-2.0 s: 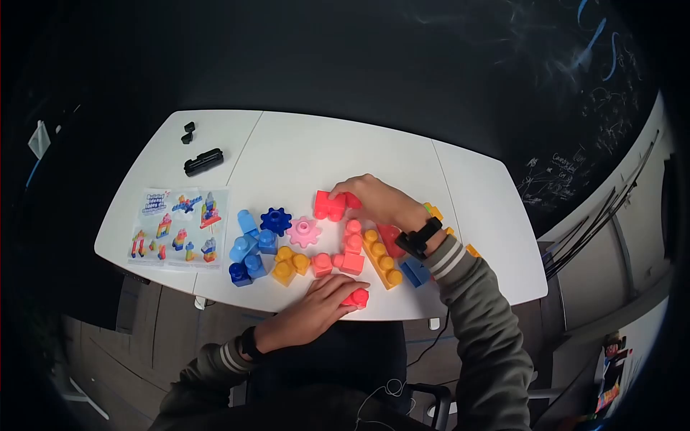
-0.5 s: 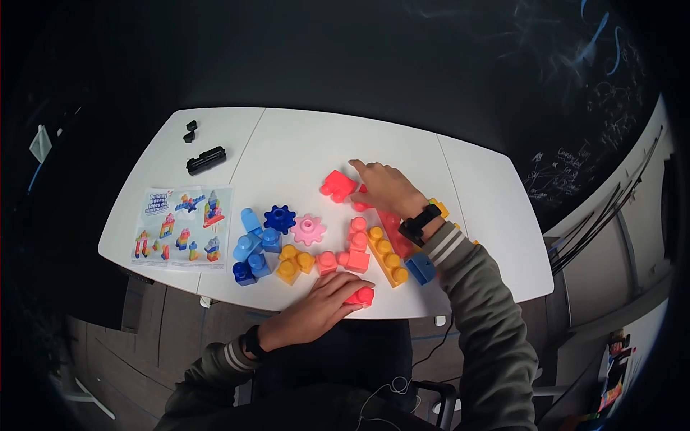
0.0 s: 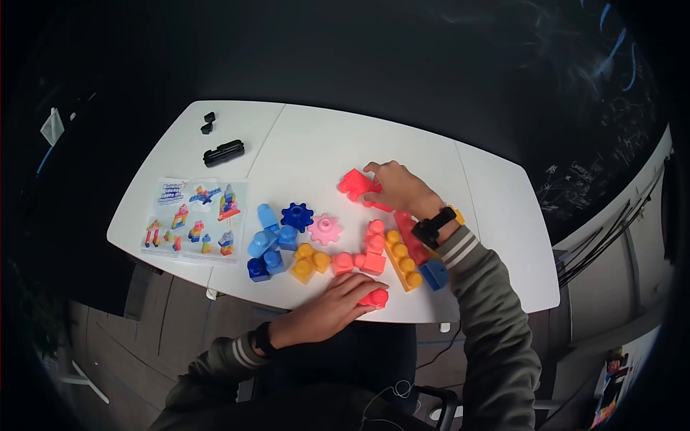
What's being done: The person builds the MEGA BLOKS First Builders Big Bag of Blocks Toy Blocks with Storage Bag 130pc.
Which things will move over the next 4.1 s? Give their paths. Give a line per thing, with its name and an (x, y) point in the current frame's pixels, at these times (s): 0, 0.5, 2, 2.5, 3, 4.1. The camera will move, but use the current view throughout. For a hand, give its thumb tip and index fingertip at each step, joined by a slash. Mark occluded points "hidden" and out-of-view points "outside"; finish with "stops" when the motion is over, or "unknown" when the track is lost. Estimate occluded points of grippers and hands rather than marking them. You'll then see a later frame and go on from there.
red stepped block: (373, 298) (372, 296) (388, 299) (387, 298) (369, 290) (363, 286)
red stepped block: (358, 186) (352, 174) (425, 313) (421, 308) (409, 298) (408, 295)
long pink four-stud block: (408, 232) (408, 232) (408, 232) (408, 232) (408, 232) (416, 267)
left hand: (370, 307)/(383, 284) (369, 306)/(382, 281) (384, 310)/(393, 287) (381, 305)/(393, 282) (378, 305)/(375, 259) (377, 298)/(362, 242)
right hand: (364, 196)/(368, 169) (358, 184)/(366, 169) (411, 319)/(400, 298) (424, 321)/(407, 293) (414, 315)/(405, 279) (439, 285)/(434, 263)

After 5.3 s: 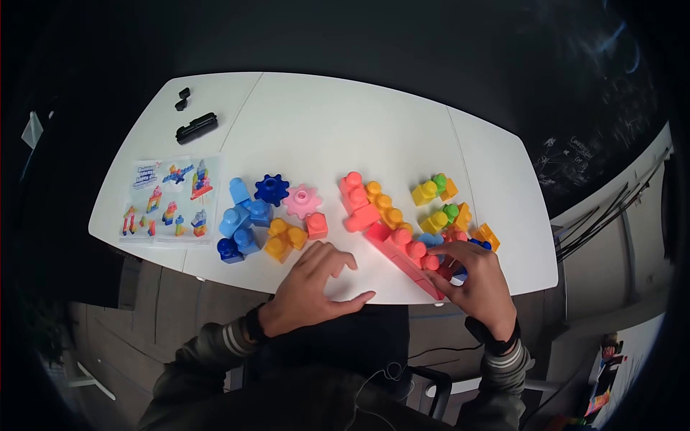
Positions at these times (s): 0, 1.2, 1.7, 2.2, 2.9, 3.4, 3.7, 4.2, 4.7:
red stepped block: (385, 241) (334, 278) (326, 263) (319, 251) (335, 256) hidden hidden hidden hidden
red stepped block: (425, 280) (393, 218) (407, 244) (404, 244) (406, 244) hidden hidden hidden hidden
long pink four-stud block: (413, 246) (364, 246) (365, 249) (363, 243) stops
long orange four-stud block: (386, 207) (386, 207) (403, 195) (418, 187) (362, 270) (361, 268) stops
pink single-stud block: (351, 182) (351, 182) (351, 182) (351, 182) (351, 182) (351, 182) (345, 171) (359, 176) (430, 237)
pink single-stud block: (356, 198) (356, 198) (356, 198) (356, 198) (356, 198) (356, 198) (344, 195) (360, 192) (424, 266)
left hand: (364, 291)/(351, 265) (349, 275)/(352, 235) (330, 271)/(339, 226) (332, 262)/(332, 220) (337, 278)/(345, 228) (360, 275)/(347, 226) (356, 273)/(342, 225) stops
right hand: (430, 273)/(432, 253) (379, 288)/(385, 256) (425, 221)/(430, 197) (448, 206)/(453, 190) (397, 277)/(397, 256) (392, 222)/(400, 198) (358, 219)/(334, 187) (370, 201)/(359, 181) (423, 284)/(424, 253)

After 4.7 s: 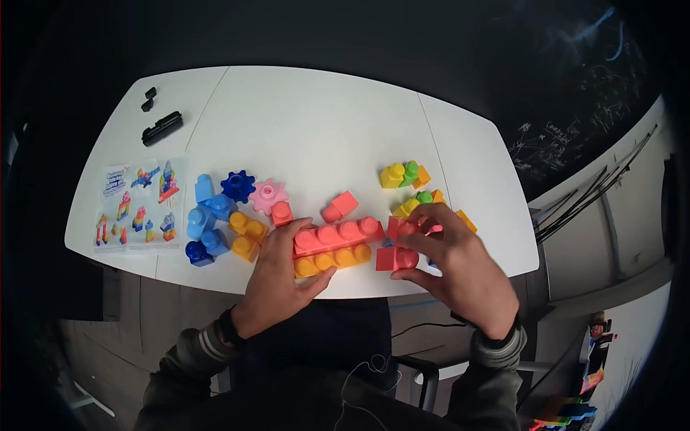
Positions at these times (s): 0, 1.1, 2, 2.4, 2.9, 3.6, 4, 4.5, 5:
long pink four-stud block: (337, 234) (335, 229) (331, 229) (322, 232) (328, 225) (324, 237) (324, 237) (322, 229) (317, 233)
long orange four-stud block: (332, 260) (325, 259) (323, 258) (313, 261) (312, 259) (318, 266) (318, 266) hidden hidden
pink single-stud block: (401, 228) (390, 229) (371, 245) (346, 250) (346, 246) (348, 249) hidden hidden hidden
pink single-stud block: (397, 259) (366, 244) hidden hidden (366, 237) (369, 241) (369, 241) hidden hidden
pink single-stud block: (341, 207) (341, 207) (341, 207) (341, 207) (341, 207) (354, 185) (342, 254) (324, 260) (327, 261)
pink single-stud block: (281, 213) (281, 213) (281, 213) (281, 213) (281, 213) (278, 228) (290, 239) (306, 253) (321, 265)
left hand: (328, 268)/(308, 218) (328, 268)/(310, 220) (329, 268)/(308, 220) (330, 268)/(309, 220) (322, 262)/(307, 217) (266, 242)/(272, 212) (304, 285)/(314, 259) (300, 285)/(316, 265) (316, 279)/(314, 251)
right hand: (398, 277)/(396, 245) (386, 255)/(388, 223) (378, 257)/(380, 226) (349, 256)/(352, 234) (369, 203)/(362, 179) (368, 201)/(354, 163) (350, 272)/(349, 231) (344, 274)/(325, 246) (339, 270)/(332, 246)

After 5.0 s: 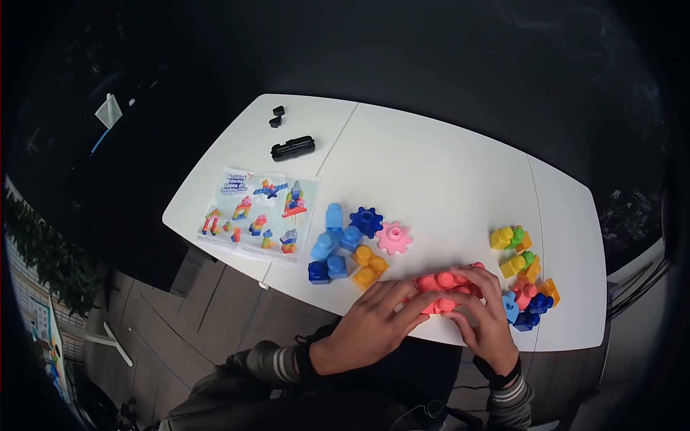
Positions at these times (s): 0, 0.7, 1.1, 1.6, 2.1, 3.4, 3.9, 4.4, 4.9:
red stepped block: hidden (407, 303) (411, 308) (447, 255) (408, 277) (401, 290) (400, 289) (398, 288) hidden
red stepped block: hidden hidden hidden (443, 330) (474, 325) (478, 321) stops
long pink four-stud block: (443, 280) (454, 278) (454, 274) (461, 283) (455, 300) (450, 304) stops
pink single-stud block: hidden hidden (455, 300) (476, 294) (477, 293) (465, 289) stops
pink single-stud block: hidden hidden (467, 285) (475, 313) (489, 303) (481, 296) stops
pink single-stud block: (444, 305) (450, 302) (442, 315) (474, 276) (461, 283) (449, 282) stops
pink single-stud block: (429, 307) (433, 311) (451, 287) (472, 257) (443, 272) (429, 274) (426, 272) (423, 271) hidden
orange two-stud block: (363, 268) (363, 268) (363, 268) (363, 268) (370, 273) (379, 279) (376, 272) (376, 268) (427, 272)
left hand: (421, 318)/(429, 294) (429, 323)/(438, 293) (433, 332)/(443, 299) (427, 333)/(448, 305) (383, 305)/(392, 263) (388, 297)/(386, 258) (370, 296)/(387, 263) (376, 276)/(387, 256) (401, 286)/(448, 252)
right hand: (442, 314)/(444, 293) (454, 308)/(450, 286) (461, 303)/(475, 266) (430, 327)/(483, 273) (462, 326)/(484, 274) (453, 321)/(473, 272) (452, 323)/(479, 273) (554, 292)/(564, 274) (531, 275)/(537, 251)

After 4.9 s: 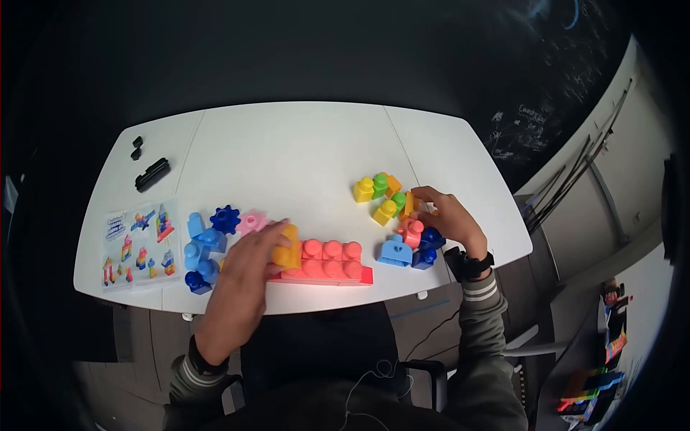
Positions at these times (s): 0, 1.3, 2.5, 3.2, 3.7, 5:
red stepped block: hidden hidden hidden (268, 267) (264, 282) hidden
long pink four-stud block: (325, 270) hidden (355, 273) (309, 271) (306, 284) (311, 282)
pink single-stud block: hidden hidden hidden (287, 244) (283, 260) hidden
orange two-stud block: (288, 247) (315, 254) (320, 260) (311, 253) (303, 266) (301, 263)
orange two-stud block: (410, 205) (341, 253) (338, 260) (330, 254) (324, 263) (323, 263)
orange single-stud block: (226, 257) (226, 257) (226, 257) (231, 271) (260, 247) (276, 253)
left hand: (263, 268)/(285, 221) (317, 272)/(324, 222) (315, 284)/(319, 229) (230, 283)/(237, 258) (256, 254)/(266, 232) (269, 267)/(283, 232)
right hand: (414, 214)/(413, 190) (338, 276)/(338, 232) (324, 283)/(333, 240) (309, 281)/(322, 224) (307, 289)/(318, 240) (426, 207)/(417, 184)

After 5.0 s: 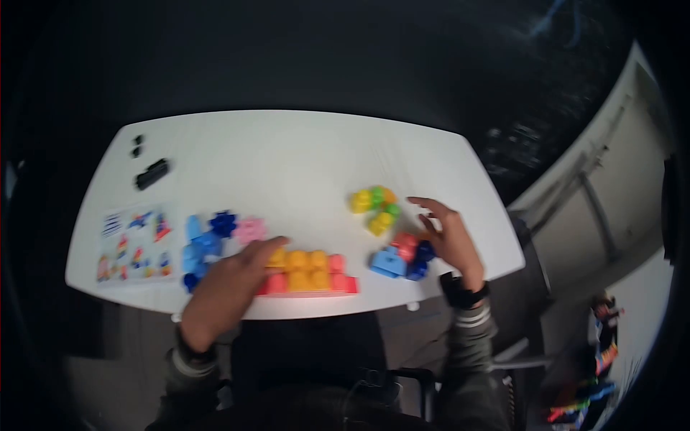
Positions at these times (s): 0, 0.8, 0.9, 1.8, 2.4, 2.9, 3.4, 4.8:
red stepped block: (351, 284) (338, 291) (342, 289) (346, 302) (345, 303) (348, 302) (347, 303) (353, 292)
long pink four-stud block: (307, 289) (301, 293) (303, 294) (303, 301) (303, 304) (308, 302) (307, 301) (314, 296)
orange two-stud block: (298, 270) (299, 272) (299, 272) (296, 277) (296, 282) (300, 288) (300, 279) (307, 277)
orange two-stud block: (319, 270) (319, 272) (319, 270) (317, 278) (317, 283) (322, 290) (321, 281) (328, 275)
orange single-stud block: (276, 259) (280, 263) (280, 260) (278, 262) (274, 267) (279, 273) (278, 270) (286, 268)
orange single-stud block: (388, 196) (412, 183) (401, 210) (345, 266) (340, 270) (343, 269) (346, 268) (349, 262)
yellow single-stud block: (360, 200) (360, 200) (360, 200) (360, 200) (351, 215) (278, 255) (283, 254) (289, 263)
green single-stud block: (376, 196) (376, 196) (376, 196) (376, 196) (376, 196) (376, 196) (367, 199) (286, 244)
left hand: (266, 273)/(281, 239) (256, 273)/(279, 237) (269, 271)/(281, 239) (266, 274)/(283, 237) (272, 278)/(271, 228) (276, 273)/(266, 236) (278, 274)/(265, 243) (291, 275)/(270, 245)
right hand: (421, 220)/(412, 198) (413, 202)/(402, 167) (399, 230)/(391, 194) (352, 287)/(334, 253) (355, 218)/(347, 200) (273, 268)/(268, 240) (367, 205)/(360, 184) (387, 238)/(372, 221)

